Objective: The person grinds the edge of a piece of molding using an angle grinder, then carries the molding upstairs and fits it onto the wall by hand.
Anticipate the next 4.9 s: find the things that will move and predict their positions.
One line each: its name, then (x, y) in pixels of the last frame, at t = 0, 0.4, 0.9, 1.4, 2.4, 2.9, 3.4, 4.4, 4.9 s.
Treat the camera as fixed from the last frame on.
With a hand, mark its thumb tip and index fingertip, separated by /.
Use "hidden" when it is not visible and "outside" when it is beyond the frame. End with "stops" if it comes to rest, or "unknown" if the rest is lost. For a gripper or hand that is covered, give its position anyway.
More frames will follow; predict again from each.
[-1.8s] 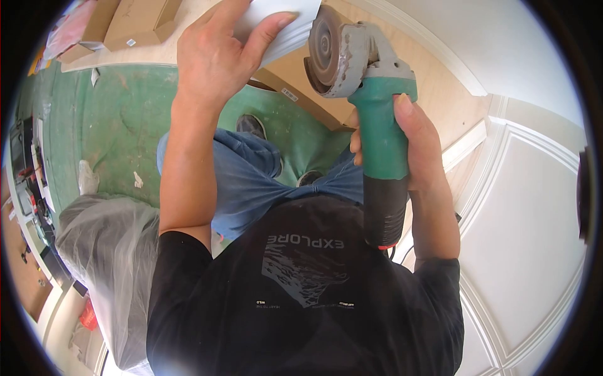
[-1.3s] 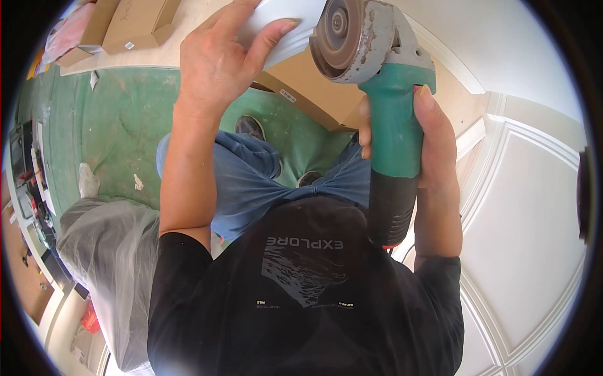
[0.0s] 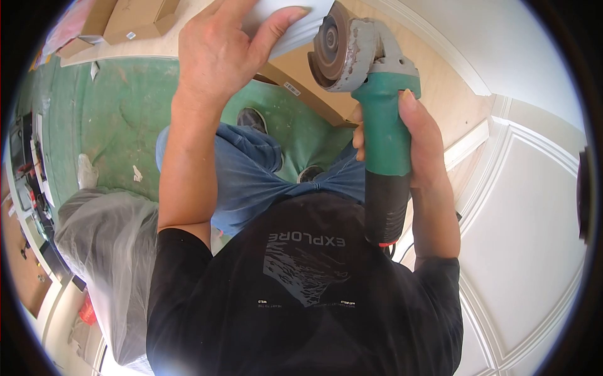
green angle grinder: (383, 117) (395, 115) (388, 116) (385, 117) (403, 114) (411, 107) stops
white notched molding piece: (286, 13) (283, 13) (281, 13) (287, 10) (298, 6) (302, 4) (300, 7) (307, 7) (305, 5)
right hand: (409, 90)/(362, 94) (431, 89)/(375, 92) (423, 87)/(369, 94) (415, 92)/(363, 93) (430, 87)/(377, 90) (447, 84)/(388, 83) unknown

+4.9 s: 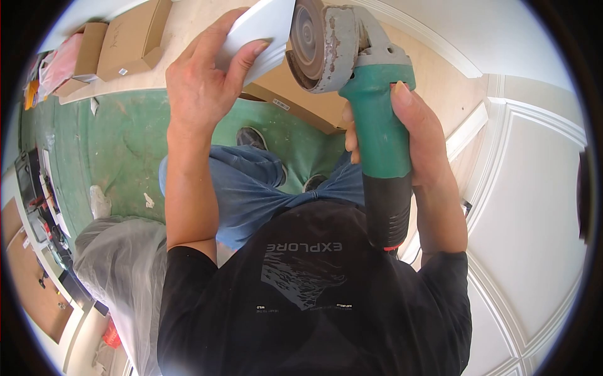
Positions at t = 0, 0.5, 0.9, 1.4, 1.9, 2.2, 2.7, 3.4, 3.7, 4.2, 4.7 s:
green angle grinder: (377, 111) (375, 112) (363, 114) (360, 114) (354, 117) (351, 120) (351, 119) (347, 121) stops
white notched molding piece: (258, 32) (261, 30) (256, 32) (240, 33) (242, 35) (241, 36) (237, 38) (238, 48) (237, 52) stops
left hand: (264, 42)/(242, 12) (267, 44)/(244, 15) (258, 40)/(238, 13) (244, 34)/(223, 5) (249, 36)/(228, 7) (249, 34)/(225, 6) (243, 33)/(223, 5) (244, 31)/(224, 4) (239, 32)/(217, 6) (240, 30)/(219, 4) (245, 29)/(222, 2)
right hand: (404, 80)/(354, 95) (400, 82)/(352, 92) (383, 84)/(343, 95) (380, 83)/(340, 95) (373, 89)/(338, 96) (366, 94)/(335, 99) (366, 92)/(334, 98) (361, 90)/(330, 107) (354, 95)/(327, 105) (357, 91)/(328, 100) (353, 95)/(328, 103)

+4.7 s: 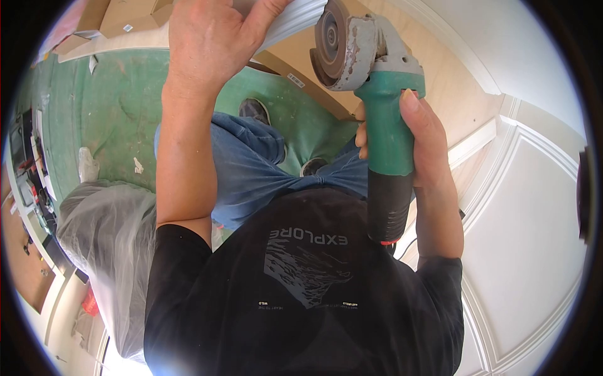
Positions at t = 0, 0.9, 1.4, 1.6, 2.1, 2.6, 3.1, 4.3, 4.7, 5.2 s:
green angle grinder: (384, 116) (495, 156) (470, 203) (462, 183) (447, 131) (439, 112) (440, 112) hidden hidden hidden
white notched molding piece: (287, 11) outside outside outside (246, 0) outside outside hidden hidden hidden
right hand: (408, 91)/(366, 91) (511, 174)/(478, 111) (475, 212)/(457, 185) (462, 190)/(451, 179) (441, 125)/(440, 125) (431, 117)/(433, 114) (429, 119)/(441, 114) unknown

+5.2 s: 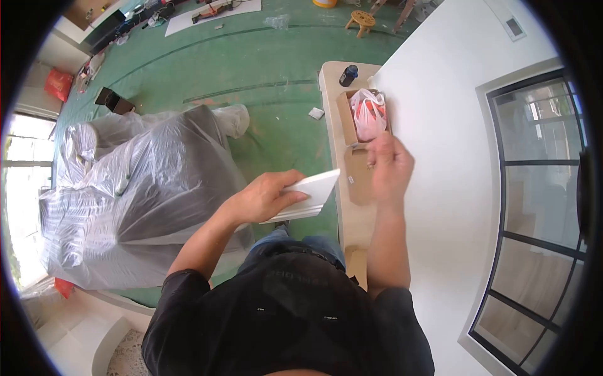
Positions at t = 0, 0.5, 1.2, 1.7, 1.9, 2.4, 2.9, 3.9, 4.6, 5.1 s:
white notched molding piece: (303, 196) outside outside outside (426, 6) (439, 35) (475, 58) (543, 138) (569, 206) (565, 279)
left hand: (304, 194)/(303, 181) outside outside outside outside (426, 23)/(427, 26) (478, 51)/(477, 55) (546, 134)/(543, 136) (573, 200)/(571, 204) unknown
right hand: (375, 141)/(366, 148) (335, 123)/(333, 124) outside outside (424, 3)/(425, 6) (438, 33)/(439, 35) (471, 52)/(471, 56) (542, 132)/(537, 128) (567, 207)/(564, 210) (565, 278)/(559, 279)

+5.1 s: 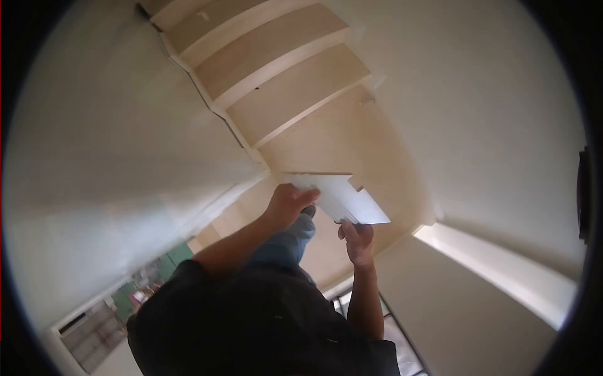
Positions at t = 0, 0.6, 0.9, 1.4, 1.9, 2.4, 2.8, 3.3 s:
white notched molding piece: (339, 197) (255, 21) outside outside (141, 7) (148, 20) (151, 25) (148, 31)
left hand: (316, 190)/(316, 198) (247, 18)/(240, 32) outside/(179, 8) outside (142, 6)/(140, 11) (150, 19)/(146, 22) (150, 26)/(149, 28) (151, 31)/(149, 33)
right hand: (344, 220)/(344, 210) (391, 152)/(390, 151) (382, 85)/(384, 96) outside outside (171, 3)/(165, 2) stops

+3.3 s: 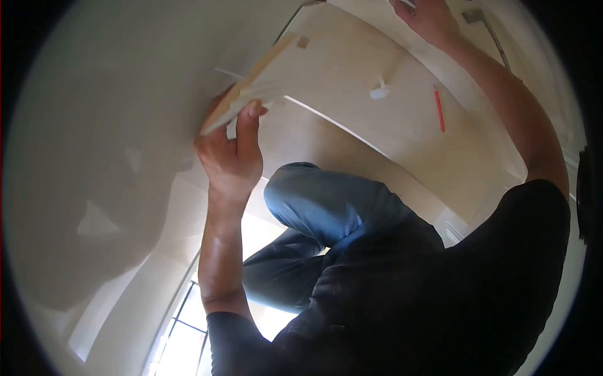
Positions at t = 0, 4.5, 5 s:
white notched molding piece: (253, 83) hidden outside

